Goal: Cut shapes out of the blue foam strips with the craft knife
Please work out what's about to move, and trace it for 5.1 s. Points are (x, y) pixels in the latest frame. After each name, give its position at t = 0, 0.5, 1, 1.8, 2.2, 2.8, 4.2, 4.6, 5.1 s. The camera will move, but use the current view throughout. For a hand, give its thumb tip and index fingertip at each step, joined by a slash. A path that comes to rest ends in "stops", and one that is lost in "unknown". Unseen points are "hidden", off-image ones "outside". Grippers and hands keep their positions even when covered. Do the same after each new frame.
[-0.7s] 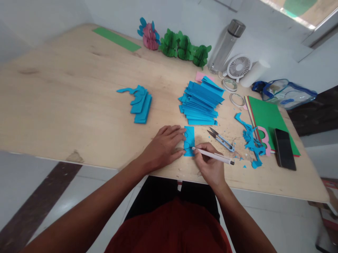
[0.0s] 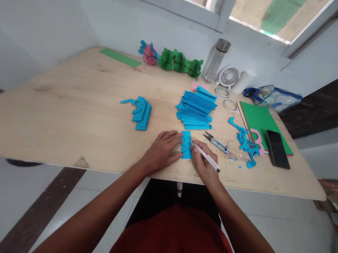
white pen: (206, 157) (202, 157) (202, 157) (201, 154) (200, 153) (200, 156) (218, 168) stops
blue cut-out template: (184, 145) (185, 145) (185, 145) (185, 145) (186, 144) (188, 147) (201, 154) stops
blue rectangular strip: (186, 145) (186, 145) (186, 145) (186, 145) (186, 145) (185, 147) (153, 124) (135, 111) (138, 112)
left hand: (179, 153)/(183, 144) (179, 151)/(184, 143) (179, 152)/(184, 144) (179, 147)/(180, 147) (177, 143)/(179, 144) (177, 147)/(181, 146) (158, 141)/(167, 139) (142, 126)/(149, 123) (189, 131)/(186, 135)
right hand: (195, 149)/(191, 144) (194, 150)/(189, 144) (195, 150)/(190, 144) (195, 149)/(190, 143) (195, 150)/(190, 143) (195, 151)/(190, 143) (205, 153)/(204, 147) stops

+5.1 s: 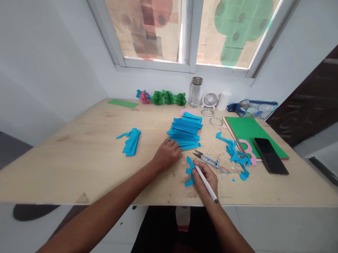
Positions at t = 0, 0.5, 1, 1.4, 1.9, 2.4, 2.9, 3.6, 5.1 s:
white pen: (206, 183) (207, 183) (209, 182) (210, 182) (209, 182) (208, 183) (209, 182) (208, 181) (192, 188)
blue cut-out template: (190, 171) (191, 171) (193, 170) (193, 170) (191, 170) (191, 170) (191, 170) (191, 170) (177, 171)
blue rectangular strip: (187, 147) (184, 151) (172, 163) (175, 164) (175, 164) (170, 159) (173, 172) stops
left hand: (179, 151)/(177, 157) (175, 153)/(173, 159) (162, 166)/(159, 176) (165, 166)/(167, 162) (169, 174)/(166, 174) (162, 165)/(161, 173) (162, 169)/(167, 167) (172, 187)/(179, 180) (166, 178)/(172, 175)
right hand: (193, 171)/(192, 165) (194, 170)/(193, 165) (195, 169)/(195, 164) (195, 169)/(195, 164) (194, 169)/(194, 165) (194, 169)/(194, 165) (194, 169)/(194, 165) (193, 168)/(194, 164) (185, 177)/(182, 170)

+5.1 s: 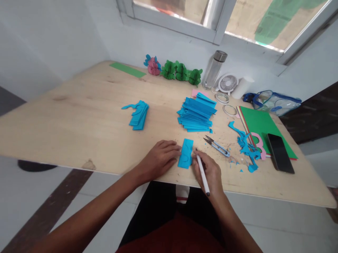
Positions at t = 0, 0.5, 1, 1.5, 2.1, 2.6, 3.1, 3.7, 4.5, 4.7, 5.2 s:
white pen: (202, 173) (195, 175) (195, 174) (190, 173) stops
right hand: (196, 161)/(193, 154) (194, 164)/(189, 155) (194, 164)/(191, 153) (186, 166)/(185, 154) stops

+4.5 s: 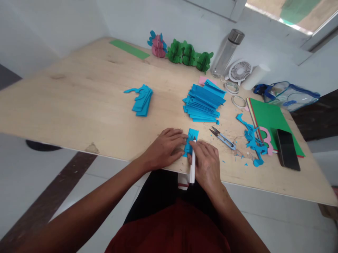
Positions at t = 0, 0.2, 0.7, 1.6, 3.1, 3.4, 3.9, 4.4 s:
white pen: (193, 162) (193, 162) (193, 162) (194, 162) (194, 153) stops
right hand: (190, 153)/(188, 143) (190, 154)/(188, 143) (190, 154)/(188, 143) (190, 154)/(188, 143) (192, 146)/(189, 134) stops

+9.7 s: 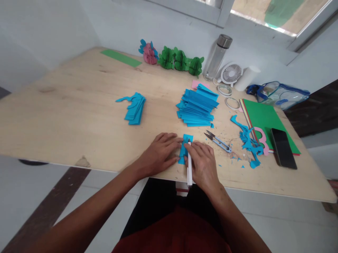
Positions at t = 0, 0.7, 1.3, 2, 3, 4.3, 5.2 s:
white pen: (190, 164) (190, 164) (190, 164) (190, 163) (189, 162) (190, 162) (208, 137)
right hand: (187, 156)/(182, 144) (187, 156)/(182, 144) (187, 156)/(183, 145) (187, 156)/(182, 144) (187, 156)/(182, 142) (187, 156)/(182, 141) (194, 131)/(189, 133)

